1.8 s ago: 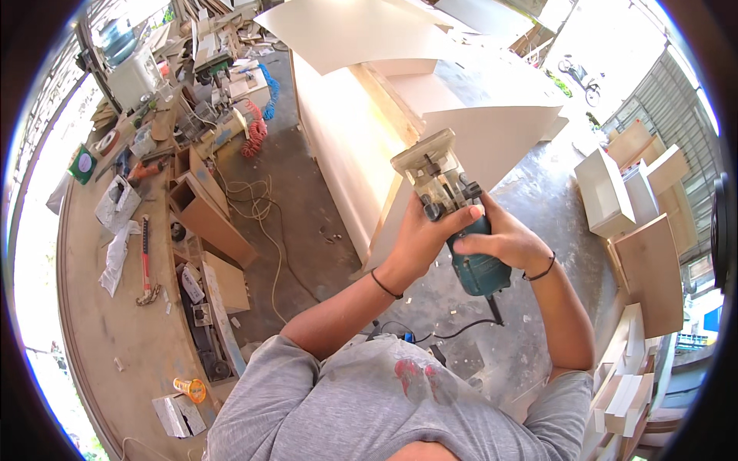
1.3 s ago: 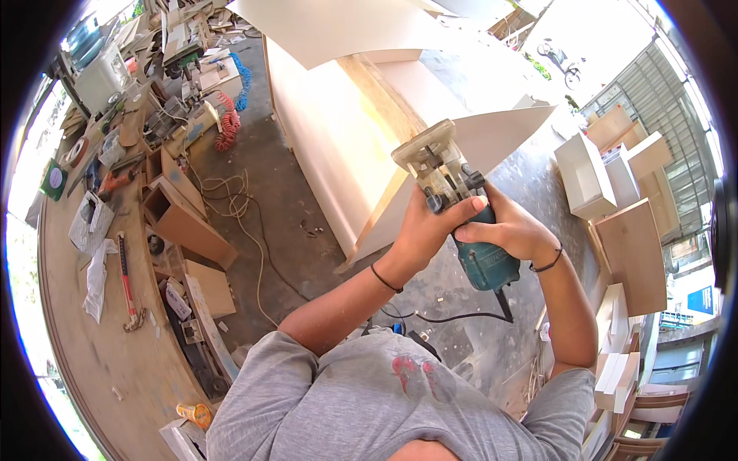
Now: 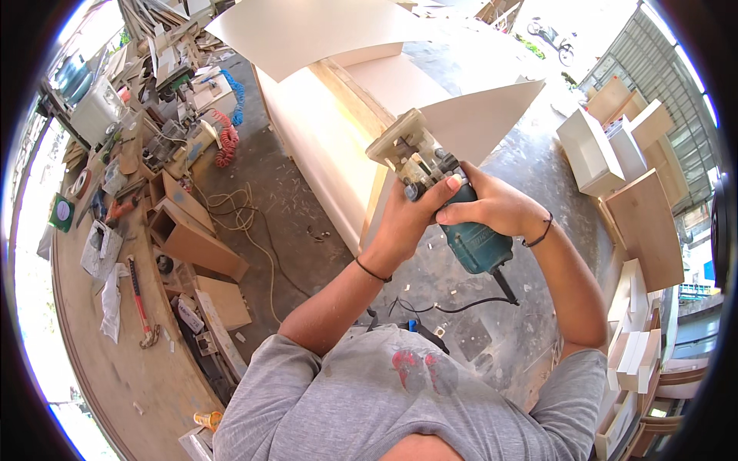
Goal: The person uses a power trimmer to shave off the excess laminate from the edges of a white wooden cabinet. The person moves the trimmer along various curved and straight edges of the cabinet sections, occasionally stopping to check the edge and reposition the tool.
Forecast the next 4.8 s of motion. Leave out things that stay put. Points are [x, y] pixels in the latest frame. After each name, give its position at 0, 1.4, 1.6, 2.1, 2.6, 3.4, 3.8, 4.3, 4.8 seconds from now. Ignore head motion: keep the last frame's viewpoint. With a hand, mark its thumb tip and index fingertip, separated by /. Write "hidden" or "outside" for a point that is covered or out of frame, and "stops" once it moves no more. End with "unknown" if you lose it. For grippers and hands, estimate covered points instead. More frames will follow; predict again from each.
teal power trimmer: [445, 196] [441, 196] [440, 196] [441, 192] [446, 194] [455, 187] [456, 183] [462, 177] [463, 175]
left hand: [454, 177]/[445, 164] [444, 176]/[439, 167] [442, 176]/[437, 168] [445, 173]/[439, 165] [449, 177]/[444, 171] [460, 166]/[457, 164] [462, 165]/[457, 162] [468, 158]/[461, 154] [468, 157]/[463, 153]
right hand: [443, 216]/[438, 170] [437, 215]/[442, 172] [435, 215]/[440, 174] [437, 214]/[445, 171] [442, 214]/[443, 161] [451, 204]/[456, 165] [454, 202]/[456, 161] [458, 194]/[459, 158] [460, 190]/[460, 156]

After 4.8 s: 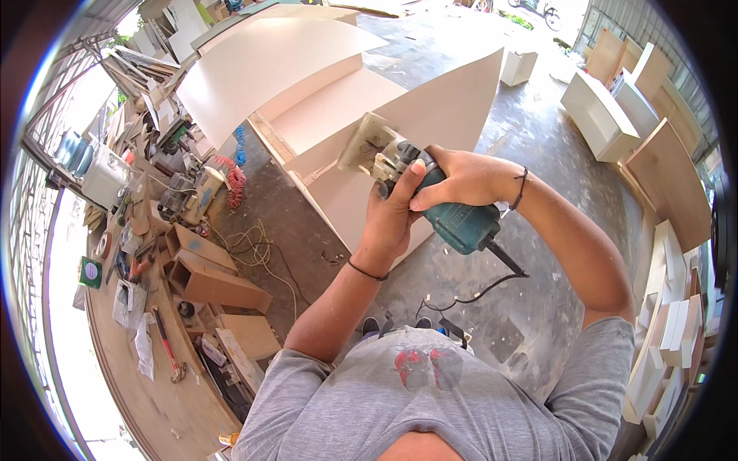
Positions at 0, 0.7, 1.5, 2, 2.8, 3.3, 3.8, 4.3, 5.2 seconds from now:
teal power trimmer: [422, 184] [432, 174] [443, 163] [447, 156] [455, 148] [468, 142] [475, 136] [477, 133] [486, 125]
left hand: [417, 164]/[419, 159] [424, 151]/[429, 150] [438, 142]/[441, 143] [446, 137]/[444, 136] [455, 126]/[454, 129] [472, 126]/[465, 124] [475, 118]/[472, 118] [477, 114]/[475, 117] [487, 107]/[483, 108]
right hand: [418, 203]/[423, 161] [425, 193]/[434, 155] [437, 179]/[446, 145] [443, 172]/[451, 143] [455, 163]/[453, 130] [467, 157]/[463, 128] [475, 151]/[472, 127] [478, 145]/[476, 125] [488, 134]/[482, 119]

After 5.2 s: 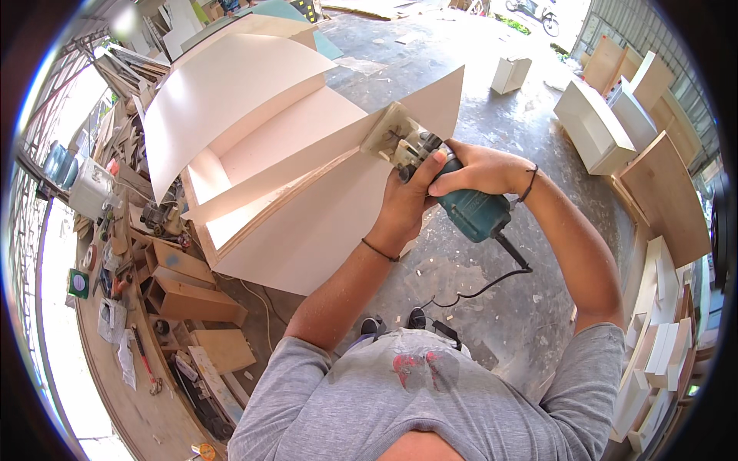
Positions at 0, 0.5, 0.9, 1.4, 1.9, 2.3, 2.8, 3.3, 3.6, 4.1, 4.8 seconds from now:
teal power trimmer: [438, 172] [446, 165] [451, 162] [455, 161] [461, 160] [466, 156] [472, 150] [474, 147] [475, 145] [477, 140] [482, 136]
left hand: [437, 152]/[437, 149] [447, 147]/[445, 144] [451, 144]/[448, 143] [457, 145]/[452, 143] [463, 142]/[460, 142] [469, 143]/[464, 142] [475, 136]/[470, 137] [475, 134]/[472, 135] [477, 132]/[474, 132] [480, 128]/[476, 127] [485, 123]/[484, 125]
right hand: [433, 189]/[440, 157] [443, 181]/[447, 155] [447, 179]/[451, 153] [452, 176]/[455, 151] [459, 172]/[460, 152] [465, 170]/[465, 150] [471, 161]/[466, 144] [472, 159]/[467, 140] [473, 155]/[470, 140] [477, 148]/[472, 135] [480, 141]/[476, 132]

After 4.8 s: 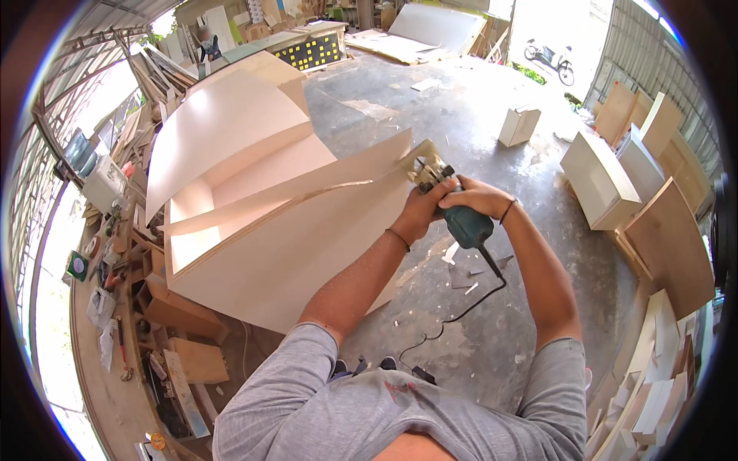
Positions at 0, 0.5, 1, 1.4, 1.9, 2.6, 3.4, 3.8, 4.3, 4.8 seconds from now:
teal power trimmer: [447, 196] [490, 278] [502, 315] [477, 305] [347, 276] [334, 273] [353, 262] [365, 255] [377, 243] [389, 235]
left hand: [450, 182]/[452, 184] [507, 270]/[489, 256] [298, 224]/[284, 185] [313, 227]/[315, 200] [328, 302]/[357, 265] [319, 265]/[345, 254] [343, 253]/[365, 243] [352, 245]/[379, 236] [369, 231]/[385, 226] [378, 224]/[399, 220]
right hand: [441, 201]/[446, 190] [491, 280]/[485, 263] [505, 327]/[485, 314] [479, 319]/[467, 303] [331, 306]/[346, 247] [319, 296]/[350, 244] [332, 283]/[370, 234] [346, 275]/[381, 228] [361, 262]/[394, 220] [374, 255]/[404, 217]

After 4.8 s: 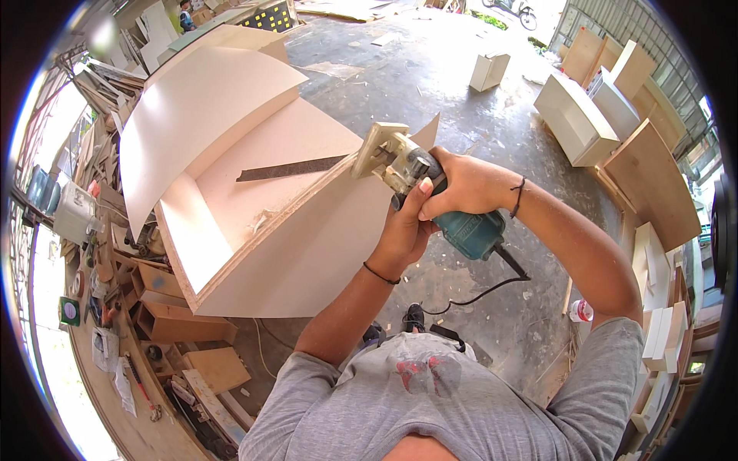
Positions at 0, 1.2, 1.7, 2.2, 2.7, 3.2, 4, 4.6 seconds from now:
left hand: [421, 179]/[435, 173] [435, 169]/[441, 164] [437, 176]/[439, 170] [437, 175]/[439, 170] [440, 172]/[441, 168] [439, 174]/[439, 168] [434, 170]/[439, 169] [442, 170]/[438, 168]
right hand: [425, 212]/[437, 169] [437, 199]/[442, 166] stops

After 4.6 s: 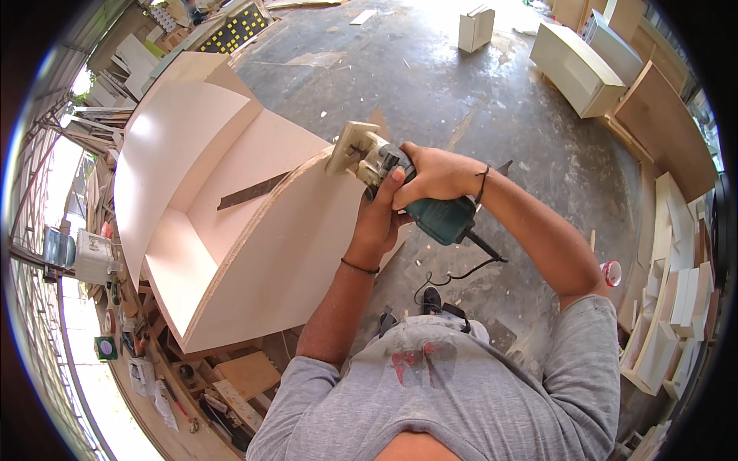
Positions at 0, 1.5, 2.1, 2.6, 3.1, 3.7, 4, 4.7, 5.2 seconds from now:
teal power trimmer: [402, 183] [411, 183] [413, 185] [412, 188] [412, 191] [414, 195] [414, 197] [430, 221] [479, 230]
left hand: [399, 170]/[401, 163] [407, 169]/[406, 166] [409, 174]/[405, 171] [412, 178]/[406, 176] [413, 181]/[407, 179] [413, 186]/[407, 185] [413, 187]/[407, 185] [440, 219]/[427, 205] [336, 172]/[341, 148]
right hand: [399, 203]/[404, 164] [406, 198]/[402, 163] [408, 199]/[408, 169] [409, 201]/[411, 174] [410, 202]/[409, 177] [412, 204]/[410, 182] [411, 205]/[411, 186] [424, 232]/[422, 202] [481, 246]/[468, 236]

